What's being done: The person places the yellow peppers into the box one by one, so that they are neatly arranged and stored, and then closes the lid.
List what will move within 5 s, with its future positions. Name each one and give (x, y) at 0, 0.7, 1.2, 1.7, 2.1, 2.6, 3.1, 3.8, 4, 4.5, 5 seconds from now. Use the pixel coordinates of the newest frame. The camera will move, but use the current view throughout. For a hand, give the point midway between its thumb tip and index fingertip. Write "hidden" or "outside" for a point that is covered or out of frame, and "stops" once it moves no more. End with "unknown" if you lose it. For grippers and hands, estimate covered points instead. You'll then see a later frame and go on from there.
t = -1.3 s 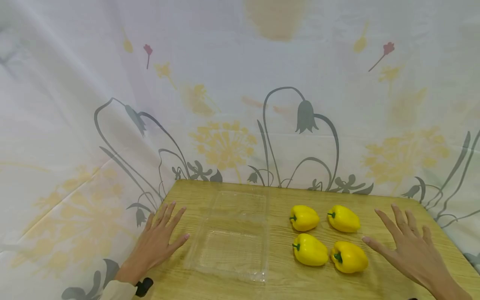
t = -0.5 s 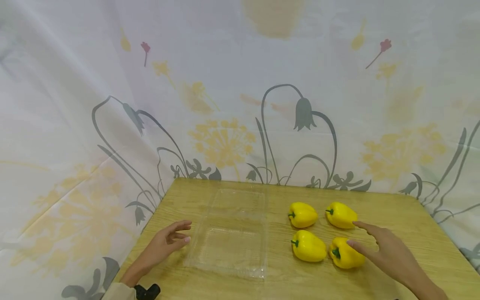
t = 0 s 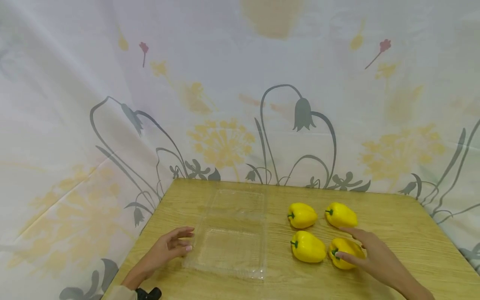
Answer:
yellow bell pepper: (345, 253) (345, 254) (346, 253) (347, 254) (349, 251) (347, 246) (341, 240) (333, 234) (329, 232) (319, 228) (308, 226)
right hand: (337, 238) (335, 249) (338, 251) (337, 251) (340, 246) (339, 241) (333, 234) (327, 229) (323, 227) (311, 224) (300, 222)

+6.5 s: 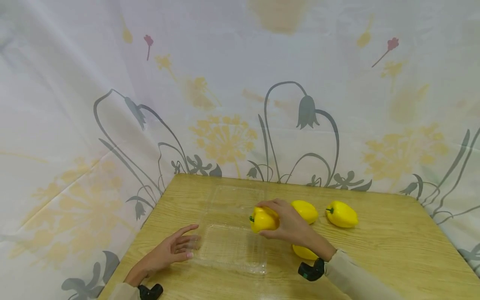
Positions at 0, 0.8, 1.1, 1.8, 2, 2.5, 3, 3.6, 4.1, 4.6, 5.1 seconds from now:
yellow bell pepper: (265, 220) (245, 223) (237, 225) (221, 226) (217, 225) (213, 227) (212, 227) (210, 228) (211, 227) stops
right hand: (259, 219) (240, 222) (233, 224) (219, 225) (215, 226) (212, 226) (212, 226) (210, 227) (211, 226) (213, 225) (213, 222)

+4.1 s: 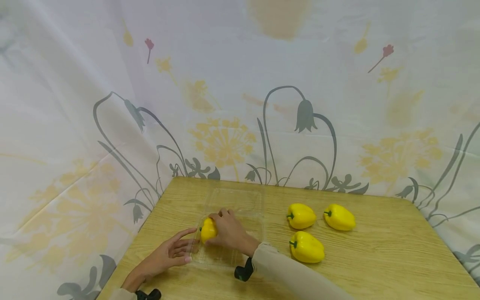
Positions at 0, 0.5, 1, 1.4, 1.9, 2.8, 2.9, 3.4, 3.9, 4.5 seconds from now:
right hand: (209, 229) (211, 228) (212, 225) (225, 218) (249, 213) (295, 221) (298, 223) (309, 231) (311, 238) (309, 243)

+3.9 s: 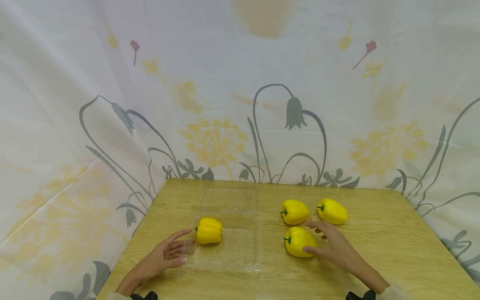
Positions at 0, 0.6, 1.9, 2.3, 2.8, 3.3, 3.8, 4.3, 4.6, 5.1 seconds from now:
yellow bell pepper: (301, 242) (302, 242) (301, 241) (300, 240) (298, 237) (294, 233) (288, 231) (279, 229) (272, 229) (266, 230)
right hand: (304, 233) (302, 239) (298, 238) (298, 235) (296, 232) (293, 228) (287, 226) (277, 225) (271, 224) (264, 225)

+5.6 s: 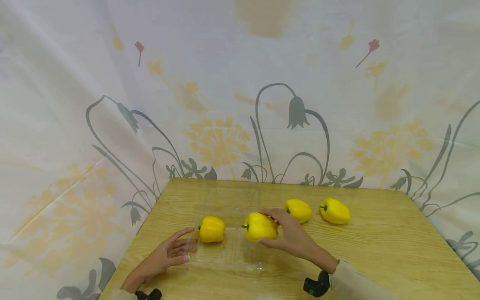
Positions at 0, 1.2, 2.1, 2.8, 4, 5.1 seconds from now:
yellow bell pepper: (261, 228) (237, 232) (221, 243) (213, 245) (207, 248) (209, 248)
right hand: (259, 225) (235, 228) (218, 239) (210, 242) (205, 245) (208, 247)

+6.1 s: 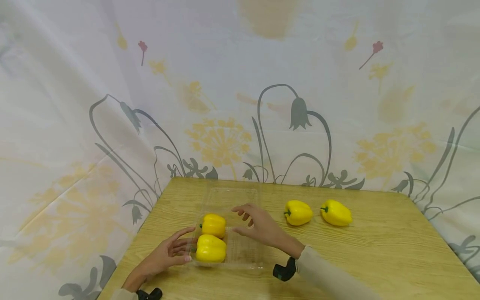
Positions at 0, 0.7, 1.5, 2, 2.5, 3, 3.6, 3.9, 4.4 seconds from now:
right hand: (234, 219) (266, 207) (308, 198) (324, 197) (330, 202) (333, 206) stops

